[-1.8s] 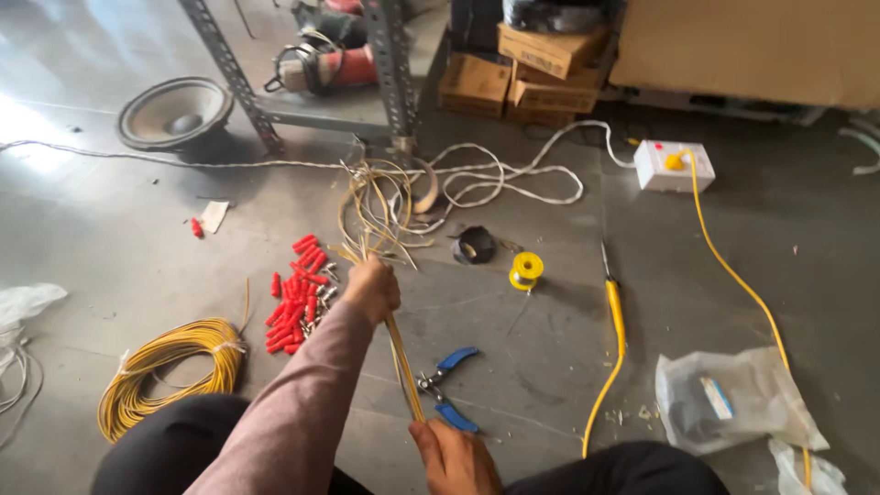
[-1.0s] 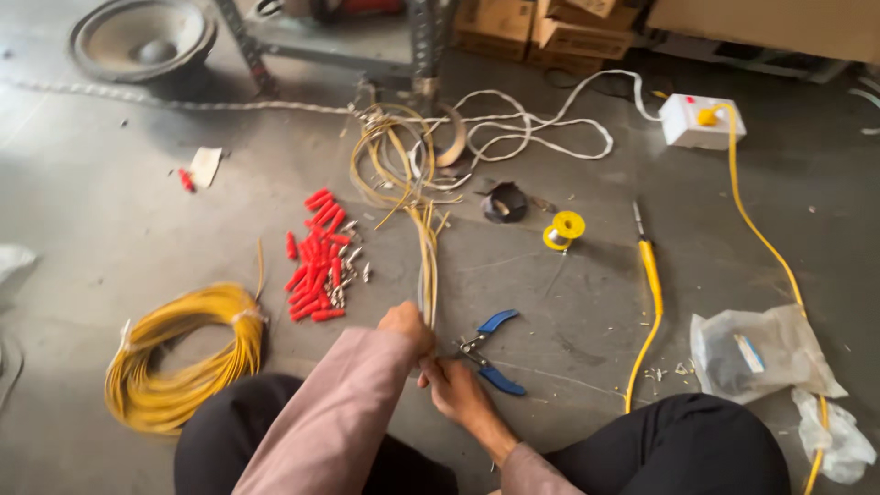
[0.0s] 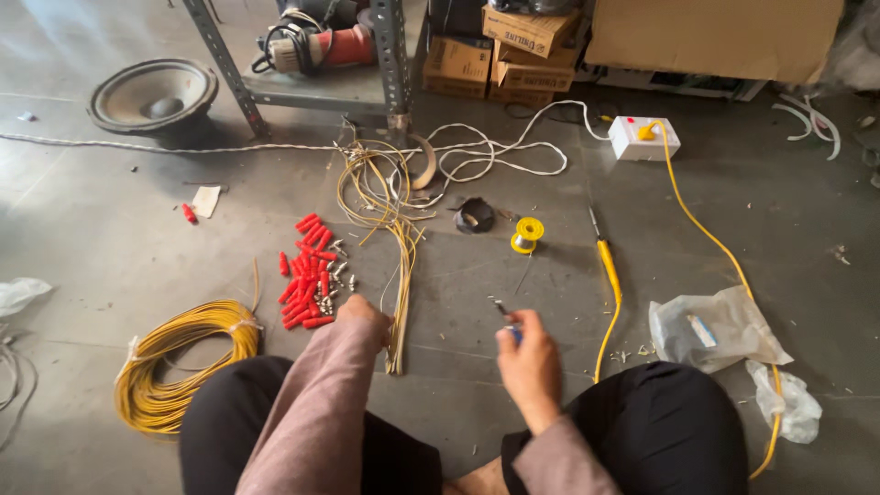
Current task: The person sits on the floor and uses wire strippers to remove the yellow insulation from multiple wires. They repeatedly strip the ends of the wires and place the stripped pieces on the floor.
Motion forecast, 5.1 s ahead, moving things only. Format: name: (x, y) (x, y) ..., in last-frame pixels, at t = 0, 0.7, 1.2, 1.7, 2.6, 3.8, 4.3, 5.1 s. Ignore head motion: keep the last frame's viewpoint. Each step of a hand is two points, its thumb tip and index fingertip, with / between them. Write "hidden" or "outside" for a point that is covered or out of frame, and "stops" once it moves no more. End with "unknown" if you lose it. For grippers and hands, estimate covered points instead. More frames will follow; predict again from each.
blue-handled wire stripper: (512, 326) (484, 319) (461, 343) (477, 343) (480, 340) (474, 334) (481, 330) (482, 335)
short yellow wire: hidden (372, 292) (374, 304) (388, 291) (422, 261) (419, 251) (422, 247) (429, 249)
left hand: (391, 318)/(379, 327) (388, 353)/(377, 354) (387, 341)/(376, 352) (369, 283)/(367, 291) (457, 285)/(449, 301) (456, 281)/(448, 292) (456, 274)/(455, 286) (461, 282)/(458, 293)
right hand: (503, 329)/(514, 316) (489, 341)/(486, 305) (455, 344)/(452, 334) (471, 342)/(466, 327) (466, 351)/(458, 322) (461, 344)/(450, 323) (464, 337)/(453, 325) (467, 339)/(453, 326)

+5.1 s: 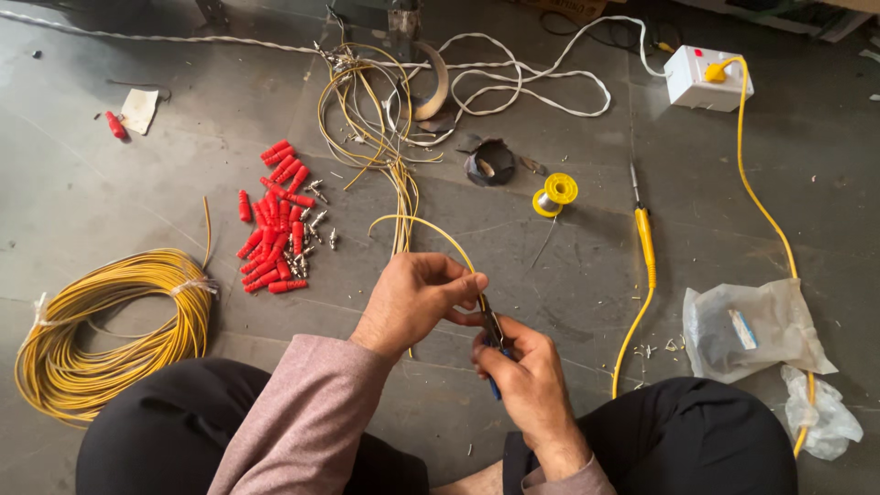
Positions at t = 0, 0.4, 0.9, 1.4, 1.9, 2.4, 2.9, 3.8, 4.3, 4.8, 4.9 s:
blue-handled wire stripper: (495, 337) (496, 294) (482, 252) (480, 252) (482, 247) stops
short yellow wire: (440, 231) (433, 193) (424, 161) (425, 159) (434, 159) stops
left hand: (480, 280)/(474, 291) (481, 235)/(473, 248) (464, 206)/(458, 220) (463, 199)/(457, 217) (465, 193)/(461, 210) (468, 197)/(462, 215) (468, 200)/(464, 217) stops
right hand: (480, 350)/(463, 331) (481, 308)/(467, 287) (474, 267)/(463, 259) (472, 266)/(461, 263) (473, 262)/(459, 254) (474, 268)/(466, 265) (473, 266)/(462, 259) (477, 265)/(464, 255) stops

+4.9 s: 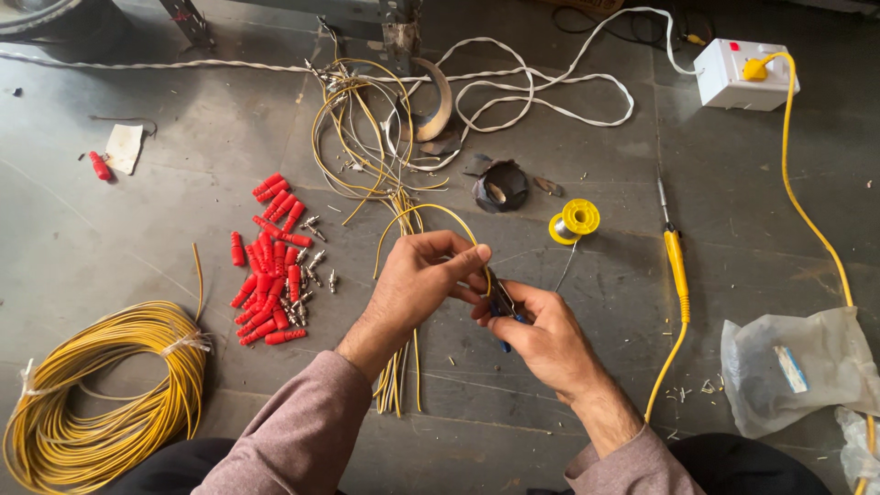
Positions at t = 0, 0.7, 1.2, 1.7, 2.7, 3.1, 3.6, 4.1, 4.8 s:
blue-handled wire stripper: (502, 302) (502, 299) (507, 301) (505, 302) (574, 300) (581, 321) (616, 312) (614, 316) (596, 288)
short yellow wire: (440, 208) (441, 207) (442, 207) (442, 209) (476, 224) (517, 303) (544, 324) (532, 314) (523, 340)
left hand: (483, 248)/(480, 266) (486, 248)/(484, 264) (486, 246)/(486, 262) (488, 251)/(486, 267) (482, 236)/(491, 263) (519, 265)/(514, 303) (557, 311)/(554, 281) (534, 286)/(535, 286) (542, 305)/(544, 307)
right hand: (493, 322)/(474, 301) (493, 319)/(475, 292) (498, 322)/(490, 321) (495, 319)/(485, 311) (532, 289)/(545, 265) (537, 305)/(544, 301) (575, 307)/(571, 300) (577, 315)/(563, 310) (571, 290)/(561, 286)

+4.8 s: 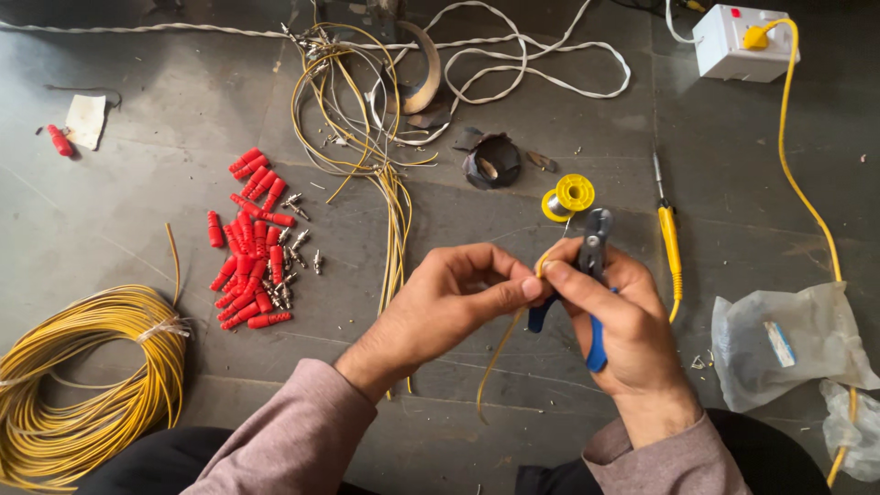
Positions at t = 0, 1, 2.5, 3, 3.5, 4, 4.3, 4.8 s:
blue-handled wire stripper: (588, 268) (519, 283) (533, 280) (551, 317) (548, 306) (554, 318) (550, 324) (549, 325)
short yellow wire: (513, 323) (458, 271) (473, 269) (486, 280) (460, 272) (458, 288) (463, 294) (477, 284)
left hand: (533, 287)/(535, 289) (497, 250)/(494, 247) (509, 268)/(500, 255) (514, 249)/(519, 231) (523, 274)/(526, 249) (518, 308)/(526, 293) (516, 321)/(525, 304) (510, 321)/(517, 292)
right hand: (563, 270)/(552, 266) (496, 295)/(494, 288) (509, 291)/(501, 289) (528, 296)/(517, 289) (531, 328)/(515, 306) (539, 345)/(515, 332) (533, 353)/(514, 345) (532, 355)/(506, 336)

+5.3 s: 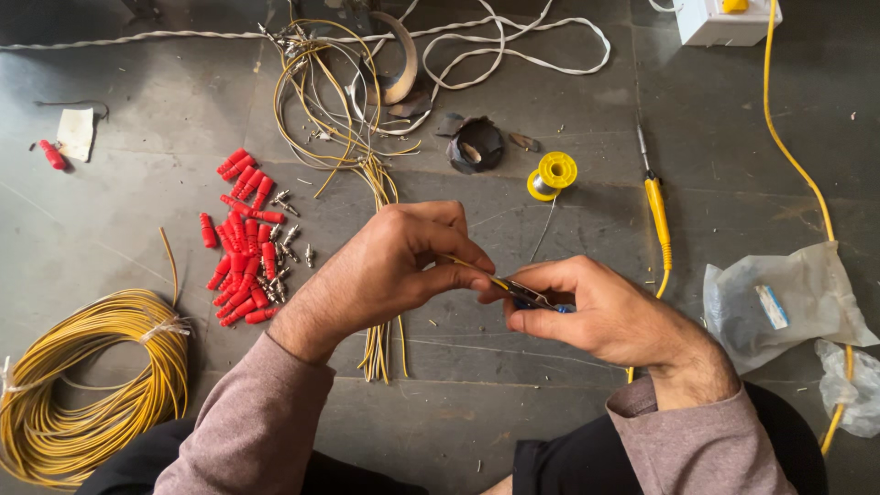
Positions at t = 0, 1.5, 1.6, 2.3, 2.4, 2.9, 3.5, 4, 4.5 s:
blue-handled wire stripper: (531, 297) (557, 246) (563, 242) (573, 250) (572, 248) (572, 233) (518, 259) stops
short yellow wire: (454, 260) (507, 263) (505, 251) (505, 250) (496, 246) (507, 222) (458, 242) (455, 241) (461, 237)
left hand: (486, 291)/(492, 266) (506, 265)/(515, 208) (503, 257)/(517, 233) (488, 226)/(483, 223) (476, 220)/(468, 214) (496, 237)/(501, 232) (497, 234)/(501, 229) (498, 241)/(490, 236) (501, 237)/(494, 227)
right hand: (509, 325)/(486, 301) (515, 250)/(516, 247) (521, 248)/(521, 244) (547, 230)/(534, 231) (547, 230)/(535, 230) (538, 230)/(529, 224) (493, 274)/(473, 244) (499, 282)/(473, 254) (497, 278)/(484, 262)

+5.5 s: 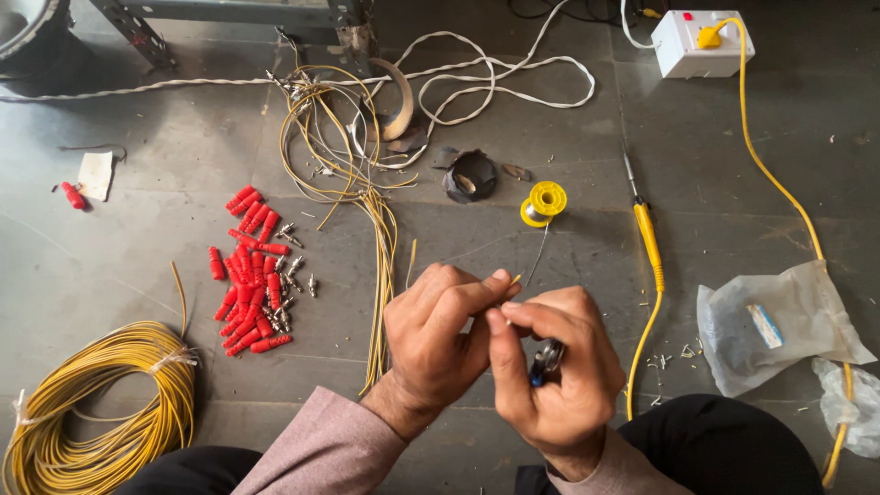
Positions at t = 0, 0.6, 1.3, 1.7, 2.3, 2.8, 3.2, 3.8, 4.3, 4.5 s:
blue-handled wire stripper: (546, 360) (573, 266) (503, 284) (507, 284) stops
short yellow wire: (474, 300) (502, 269) (441, 276) (445, 280) (445, 283) (457, 277) (458, 277) (456, 281) stops
left hand: (503, 293)/(500, 276) (493, 278)/(502, 279) (484, 266)/(481, 257) (485, 272)/(481, 257) (484, 274)/(481, 258) (486, 269)/(483, 262) (484, 272)/(483, 262) (491, 271)/(485, 260) stops
right hand: (495, 312)/(519, 305) (529, 264)/(528, 259) (479, 291)/(470, 277) (483, 287)/(467, 256) (487, 288)/(478, 270) (481, 287)/(470, 281) (483, 287)/(468, 285) (478, 280)/(469, 271) (477, 283)/(468, 276) (479, 284)/(467, 281)

